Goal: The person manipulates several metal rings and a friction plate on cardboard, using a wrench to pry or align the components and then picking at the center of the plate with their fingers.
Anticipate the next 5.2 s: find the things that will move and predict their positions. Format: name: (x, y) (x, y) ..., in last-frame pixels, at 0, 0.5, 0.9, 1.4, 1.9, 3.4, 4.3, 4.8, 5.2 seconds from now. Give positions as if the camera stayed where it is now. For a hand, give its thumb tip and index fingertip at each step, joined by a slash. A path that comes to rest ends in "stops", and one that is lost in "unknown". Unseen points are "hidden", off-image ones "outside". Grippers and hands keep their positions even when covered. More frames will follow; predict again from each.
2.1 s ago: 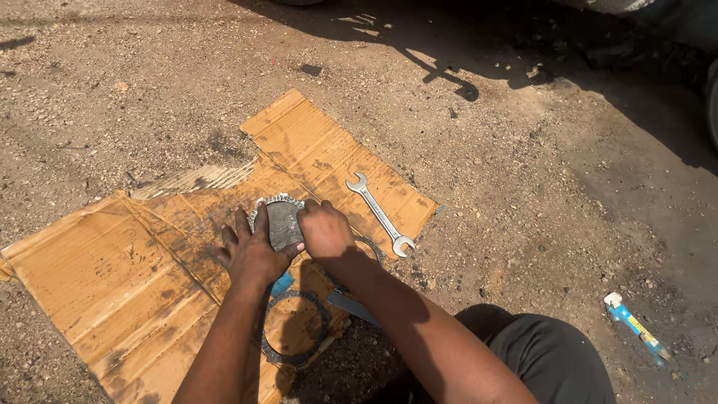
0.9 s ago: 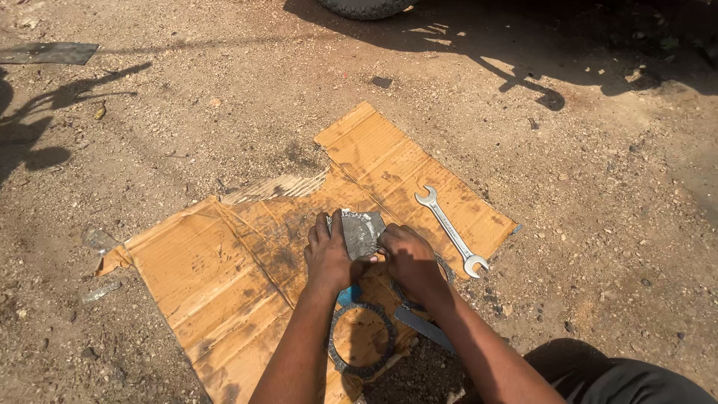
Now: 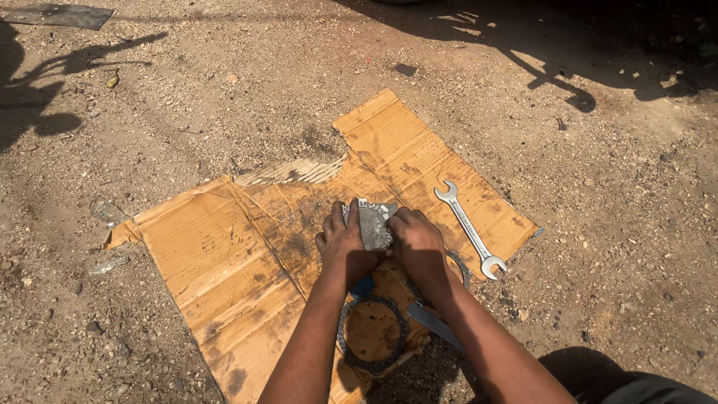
left hand: (390, 258)/(349, 198) (393, 256)/(351, 198) (390, 253)/(347, 196) (386, 247)/(356, 193) (383, 247)/(353, 191) (382, 235)/(353, 189) (381, 250)/(349, 192) (369, 252)/(353, 191) (369, 253)/(351, 192)
right hand: (394, 241)/(391, 227) (406, 221)/(406, 216) (399, 219)/(397, 210) (400, 221)/(390, 213) (393, 225)/(391, 218) (388, 224)/(387, 216) (388, 232)/(389, 225) (393, 227)/(391, 211) (396, 225)/(395, 222)

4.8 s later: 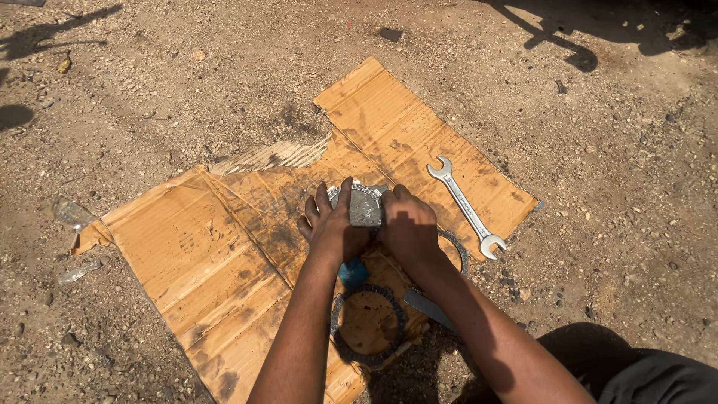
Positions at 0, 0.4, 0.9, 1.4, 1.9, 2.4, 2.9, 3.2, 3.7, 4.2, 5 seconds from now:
left hand: (366, 244)/(344, 178) (366, 244)/(342, 179) (382, 241)/(344, 180) (365, 243)/(348, 178) (386, 243)/(349, 182) (363, 244)/(345, 180) (367, 243)/(342, 179) (368, 243)/(342, 179) (373, 239)/(342, 182) (382, 247)/(343, 186) (369, 242)/(341, 181)
right hand: (390, 215)/(387, 198) (393, 213)/(391, 210) (386, 213)/(388, 206) (389, 224)/(388, 204) (396, 203)/(406, 206) (383, 219)/(389, 208) (383, 213)/(386, 216) (383, 215)/(385, 202) (384, 218)/(384, 202) (397, 203)/(414, 200) (379, 220)/(385, 218)

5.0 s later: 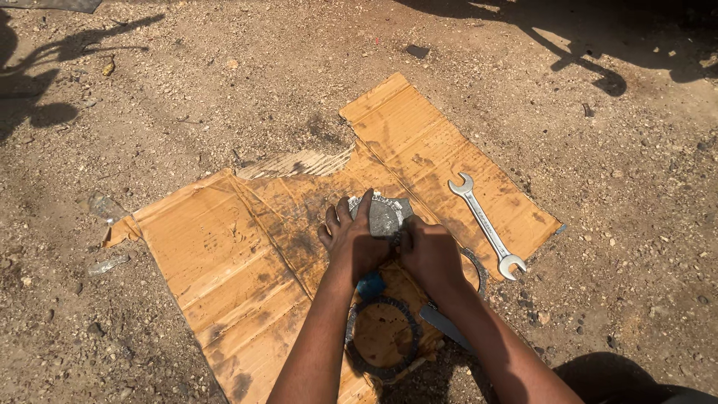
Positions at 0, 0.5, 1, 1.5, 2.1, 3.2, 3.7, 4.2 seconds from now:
left hand: (389, 252)/(364, 189) (394, 248)/(363, 188) (394, 248)/(365, 189) (399, 240)/(363, 189) (386, 248)/(362, 186) (396, 248)/(361, 186) (386, 249)/(362, 186) (388, 252)/(361, 188)

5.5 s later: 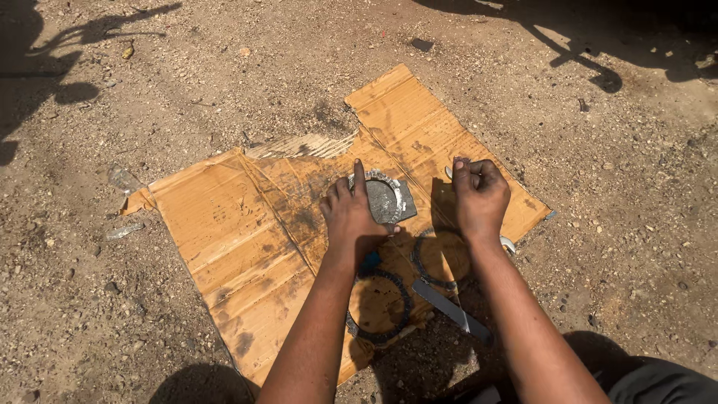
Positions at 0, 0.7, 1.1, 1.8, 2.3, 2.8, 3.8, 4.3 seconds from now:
silver toothed clutch friction plate: (375, 200) (314, 248) (350, 215) (355, 208) stops
left hand: (392, 232)/(357, 161) (314, 240)/(283, 211) (334, 217)/(320, 190) (382, 237)/(342, 173) (381, 234)/(358, 173) stops
right hand: (461, 164)/(464, 178) (494, 223)/(500, 223) (463, 223)/(461, 219) (420, 219)/(420, 221) (388, 207)/(385, 200) (389, 219)/(389, 213) stops

